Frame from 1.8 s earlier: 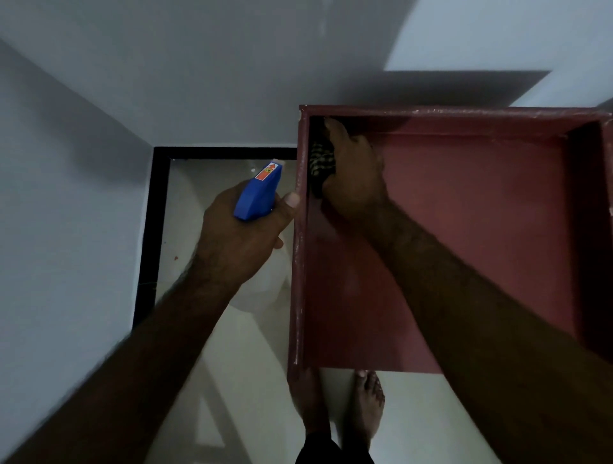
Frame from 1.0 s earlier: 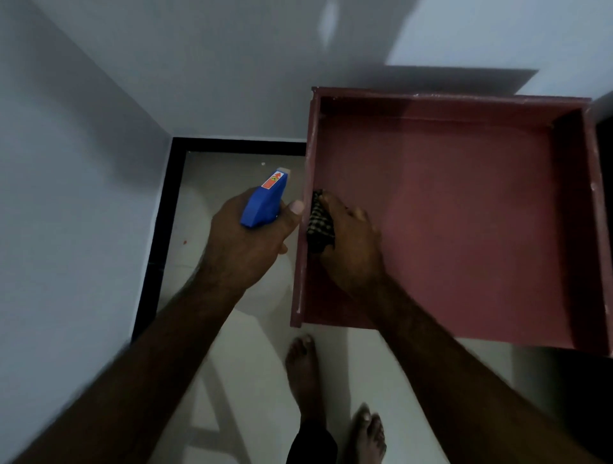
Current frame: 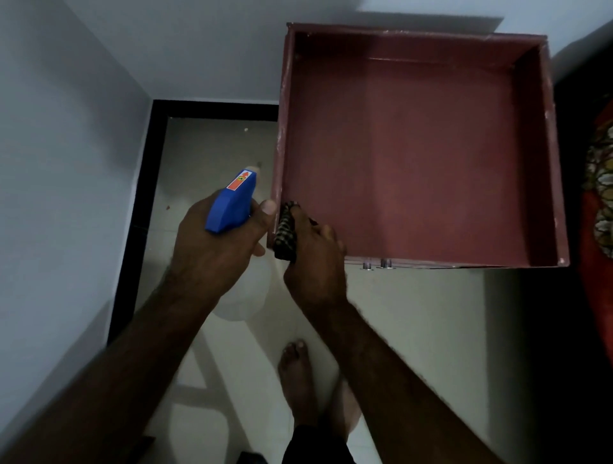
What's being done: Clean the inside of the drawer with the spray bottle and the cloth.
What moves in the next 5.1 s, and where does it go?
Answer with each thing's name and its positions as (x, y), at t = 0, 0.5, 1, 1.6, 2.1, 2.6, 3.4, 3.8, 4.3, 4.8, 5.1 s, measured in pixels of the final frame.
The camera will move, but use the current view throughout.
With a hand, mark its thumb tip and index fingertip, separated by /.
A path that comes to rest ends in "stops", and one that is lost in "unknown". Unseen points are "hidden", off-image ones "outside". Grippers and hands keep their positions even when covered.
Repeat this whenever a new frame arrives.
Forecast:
spray bottle with blue trigger head: (230, 209) (284, 192) (353, 167) (380, 165) (391, 125) (397, 64) (398, 13) outside outside outside outside
dark checkered cloth: (286, 232) (378, 223) (486, 212) (499, 213) (502, 190) (499, 134) (492, 78) (486, 76) (396, 70) (329, 64) (308, 68)
left hand: (271, 198)/(260, 207) (329, 184)/(310, 199) (398, 164)/(386, 163) (426, 163)/(403, 170) (445, 119)/(414, 134) (444, 59)/(437, 47) (441, 4)/(419, 30) outside outside outside outside/(253, 0)
right hand: (303, 265)/(297, 207) (386, 263)/(393, 202) (479, 238)/(513, 189) (472, 249)/(496, 199) (471, 221)/(507, 178) (475, 163)/(509, 119) (464, 114)/(511, 56) (457, 106)/(495, 58) (382, 102)/(402, 53) (317, 86)/(335, 47) (309, 104)/(316, 41)

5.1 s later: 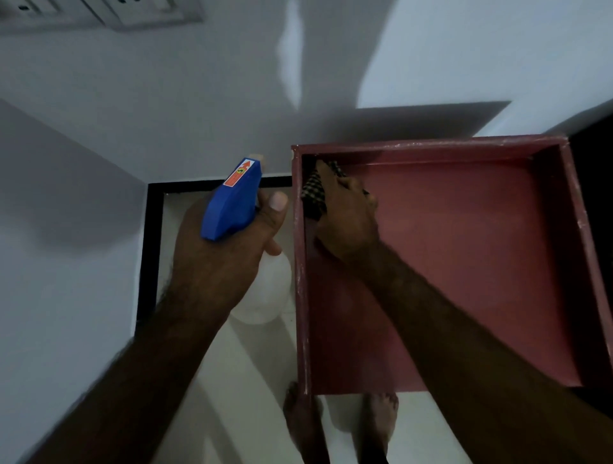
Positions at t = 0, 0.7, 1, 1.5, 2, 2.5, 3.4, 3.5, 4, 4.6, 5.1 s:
spray bottle with blue trigger head: (231, 209) (244, 227) (248, 225) (244, 241) (260, 326) (251, 433) outside outside outside (268, 445) (260, 421)
dark checkered cloth: (319, 188) (315, 195) (315, 199) (314, 212) (317, 273) (319, 322) (348, 369) (362, 362) (369, 360) stops
left hand: (276, 195)/(271, 196) (288, 213)/(279, 206) (290, 208)/(280, 205) (287, 226)/(276, 225) (308, 306)/(294, 300) (299, 425)/(282, 401) outside outside outside (302, 435)/(283, 436) (295, 411)/(275, 409)
right hand: (324, 224)/(325, 161) (321, 220)/(322, 165) (323, 218)/(315, 167) (322, 234)/(316, 180) (333, 296)/(319, 239) (332, 351)/(321, 292) (376, 392)/(349, 343) (385, 388)/(367, 336) (387, 387)/(376, 331) stops

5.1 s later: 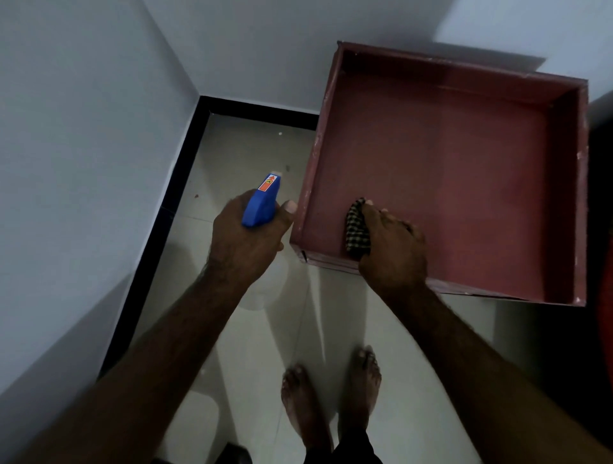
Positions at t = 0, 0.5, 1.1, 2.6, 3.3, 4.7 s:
spray bottle with blue trigger head: (261, 207) (250, 226) (237, 219) (250, 169) (253, 152) (264, 114)
dark checkered cloth: (357, 229) (308, 237) (302, 231) (314, 203) (314, 198) (326, 163)
left hand: (291, 200)/(273, 211) (277, 221)/(263, 227) (265, 214)/(253, 221) (280, 158)/(269, 170) (282, 146)/(272, 155) (293, 103)/(281, 118)
right hand: (371, 255)/(368, 205) (330, 258)/(305, 214) (330, 248)/(289, 209) (327, 229)/(305, 182) (326, 223)/(306, 175) (337, 185)/(320, 137)

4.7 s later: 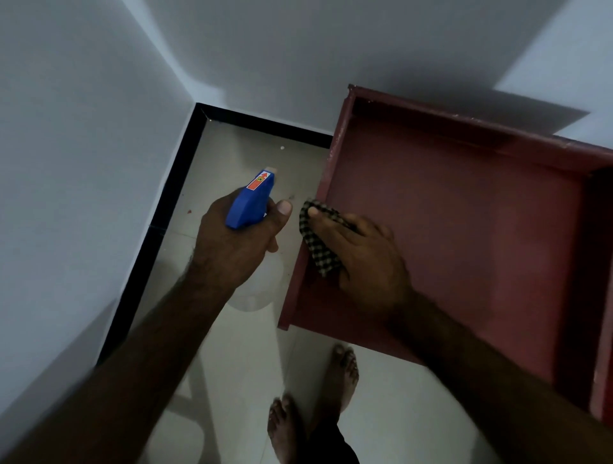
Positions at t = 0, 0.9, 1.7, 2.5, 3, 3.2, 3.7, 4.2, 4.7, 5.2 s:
spray bottle with blue trigger head: (250, 206) (265, 174) (272, 152) (279, 146) (282, 139) (283, 137) (287, 132) (287, 128) (283, 124) (315, 111)
dark checkered cloth: (323, 238) (329, 209) (331, 177) (333, 178) (338, 160) (341, 136) (342, 120) (341, 114) (364, 113) (391, 149)
left hand: (285, 198)/(271, 206) (299, 168)/(285, 179) (304, 150)/(290, 159) (311, 145)/(297, 152) (314, 138)/(299, 146) (316, 137)/(302, 146) (319, 133)/(307, 140) (319, 129)/(307, 137) (316, 125)/(302, 133) (345, 118)/(327, 123)
right hand: (334, 262)/(319, 210) (339, 244)/(326, 183) (341, 208)/(333, 151) (342, 200)/(337, 145) (350, 187)/(344, 126) (348, 161)/(348, 101) (345, 142)/(350, 90) (351, 130)/(359, 79) (361, 141)/(377, 80) (391, 187)/(407, 124)

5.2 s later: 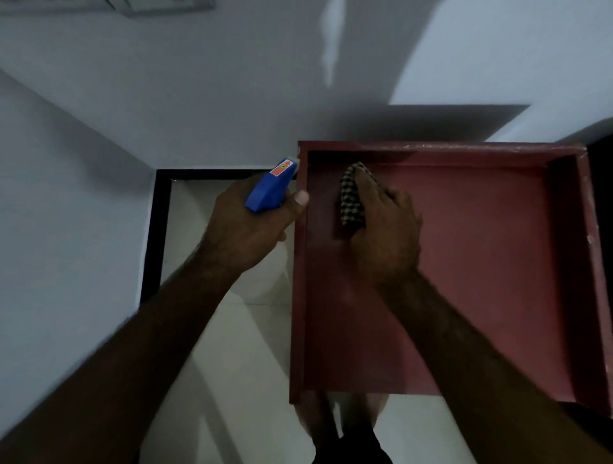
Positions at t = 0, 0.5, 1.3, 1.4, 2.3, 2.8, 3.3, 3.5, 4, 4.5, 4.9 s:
spray bottle with blue trigger head: (269, 190) (302, 182) (308, 178) (302, 177) (306, 176) (333, 161) (359, 167) (375, 166) (396, 171) (420, 173) (424, 174)
dark checkered cloth: (353, 195) (371, 214) (352, 195) (348, 172) (368, 169) (407, 163) (419, 164) (436, 163) (425, 166) (456, 165) (478, 163)
left hand: (300, 191)/(285, 197) (335, 186)/(310, 198) (338, 185)/(323, 189) (335, 184)/(322, 188) (347, 177)/(325, 186) (376, 162)/(361, 163) (411, 166)/(376, 174) (426, 165)/(388, 177) (436, 173)/(405, 188) (471, 177)/(431, 178) (470, 179)/(432, 188)
right hand: (364, 230)/(362, 169) (383, 249)/(378, 188) (355, 225)/(361, 167) (349, 206)/(362, 147) (376, 204)/(377, 143) (407, 191)/(421, 134) (414, 201)/(429, 140) (433, 193)/(453, 137) (423, 203)/(440, 140) (457, 203)/(477, 140) (470, 196)/(493, 136)

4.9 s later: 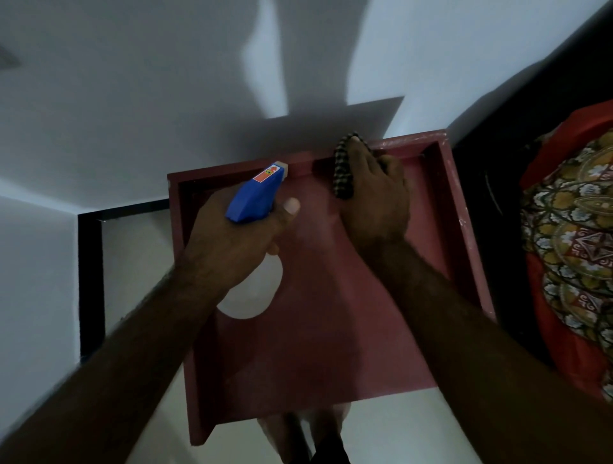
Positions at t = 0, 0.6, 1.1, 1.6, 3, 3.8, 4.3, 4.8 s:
spray bottle with blue trigger head: (255, 198) (266, 193) (283, 188) (295, 191) (341, 185) (375, 167) (372, 168) (373, 175)
dark checkered cloth: (347, 166) (345, 168) (376, 159) (375, 161) (458, 167) (472, 147) (461, 151) (455, 151)
left hand: (293, 197)/(275, 208) (304, 193)/(284, 209) (321, 186)/(301, 201) (335, 190)/(315, 197) (380, 190)/(355, 199) (407, 176)/(375, 185) (406, 177)/(375, 187) (406, 184)/(376, 193)
right hand: (349, 198)/(353, 138) (359, 195)/(361, 137) (378, 187)/(390, 131) (387, 184)/(396, 129) (468, 184)/(471, 135) (471, 159)/(473, 119) (462, 169)/(460, 124) (458, 166)/(454, 120)

